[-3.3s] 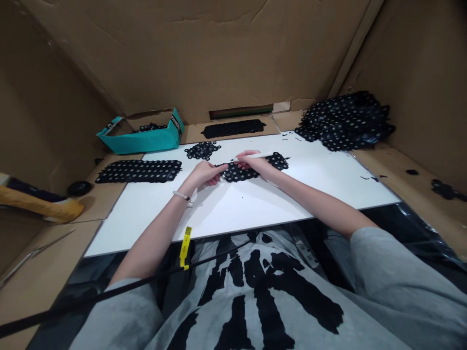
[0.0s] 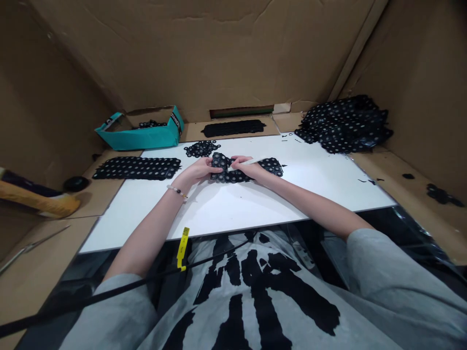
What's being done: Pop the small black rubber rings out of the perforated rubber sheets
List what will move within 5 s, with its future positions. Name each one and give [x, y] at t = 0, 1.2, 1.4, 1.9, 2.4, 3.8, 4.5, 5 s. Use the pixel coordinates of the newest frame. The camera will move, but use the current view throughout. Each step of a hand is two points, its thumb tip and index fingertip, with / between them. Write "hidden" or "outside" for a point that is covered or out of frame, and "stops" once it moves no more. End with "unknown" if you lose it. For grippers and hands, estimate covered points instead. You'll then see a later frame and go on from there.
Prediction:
white pen-shaped tool: [246, 163] [249, 159] [249, 159] [253, 157] [247, 165] [253, 159] [246, 167] [252, 160]
left hand: [226, 174]/[218, 167] [229, 175]/[225, 168] [229, 176]/[226, 167] [231, 176]/[226, 172] [230, 178]/[225, 175] [230, 177]/[227, 172] [226, 178]/[222, 173] [226, 178]/[228, 170]

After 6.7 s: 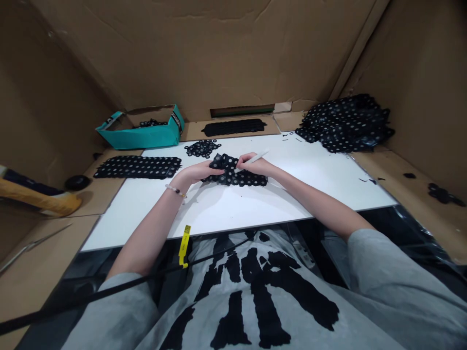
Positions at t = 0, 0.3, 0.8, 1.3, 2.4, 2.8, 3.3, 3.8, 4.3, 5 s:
black perforated rubber sheet: [232, 172] [232, 172] [232, 172] [230, 171] [231, 173] [230, 171] [228, 170] [231, 170] [228, 169] [223, 154]
left hand: [226, 176]/[227, 170] [230, 175]/[229, 169] [230, 175]/[227, 170] [230, 175]/[227, 170] [231, 178]/[228, 171] [231, 175]/[230, 167] [229, 174]/[227, 166] [231, 175]/[231, 166] [231, 176]/[228, 166] [222, 156]/[219, 152]
right hand: [238, 166]/[238, 169] [237, 165]/[237, 168] [238, 166]/[236, 168] [236, 167]/[236, 170] [237, 165]/[237, 168] [236, 166]/[237, 169] [235, 167]/[236, 169] [237, 162]/[238, 165] [235, 166]/[238, 169] [240, 150]/[244, 152]

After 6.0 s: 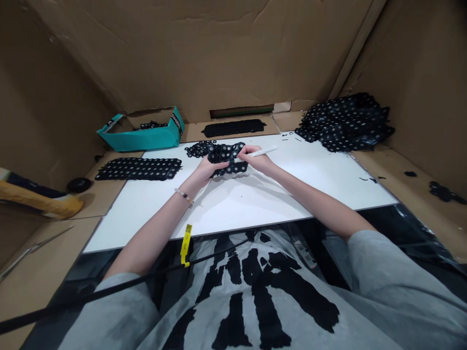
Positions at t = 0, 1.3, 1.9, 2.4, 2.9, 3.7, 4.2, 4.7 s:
white pen-shaped tool: [257, 154] [257, 154] [257, 154] [258, 154] [255, 157] [250, 163] [250, 161] [254, 157]

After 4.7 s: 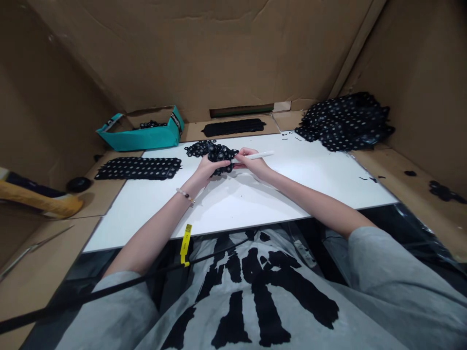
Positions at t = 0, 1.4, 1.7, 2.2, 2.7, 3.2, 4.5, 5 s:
white pen-shaped tool: [254, 157] [254, 155] [254, 157] [253, 157] [247, 165] [255, 155] stops
right hand: [232, 155]/[240, 158] [234, 153]/[239, 158] [231, 155]/[239, 159] [229, 157]/[241, 160] [230, 165]/[236, 167] [235, 153]/[242, 156] [232, 159]/[239, 162] [232, 158]/[240, 161]

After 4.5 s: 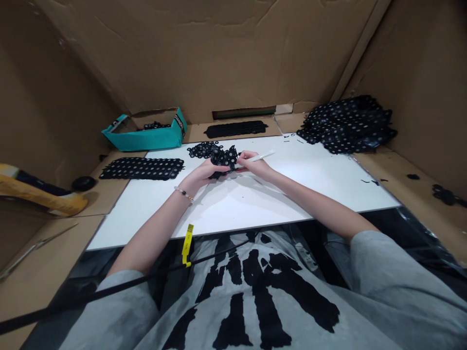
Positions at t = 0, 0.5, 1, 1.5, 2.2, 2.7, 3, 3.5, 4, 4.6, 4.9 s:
white pen-shaped tool: [255, 158] [256, 158] [251, 163] [254, 160] [255, 158] [254, 158] [255, 159] [255, 159] [249, 166] [257, 155] [260, 152]

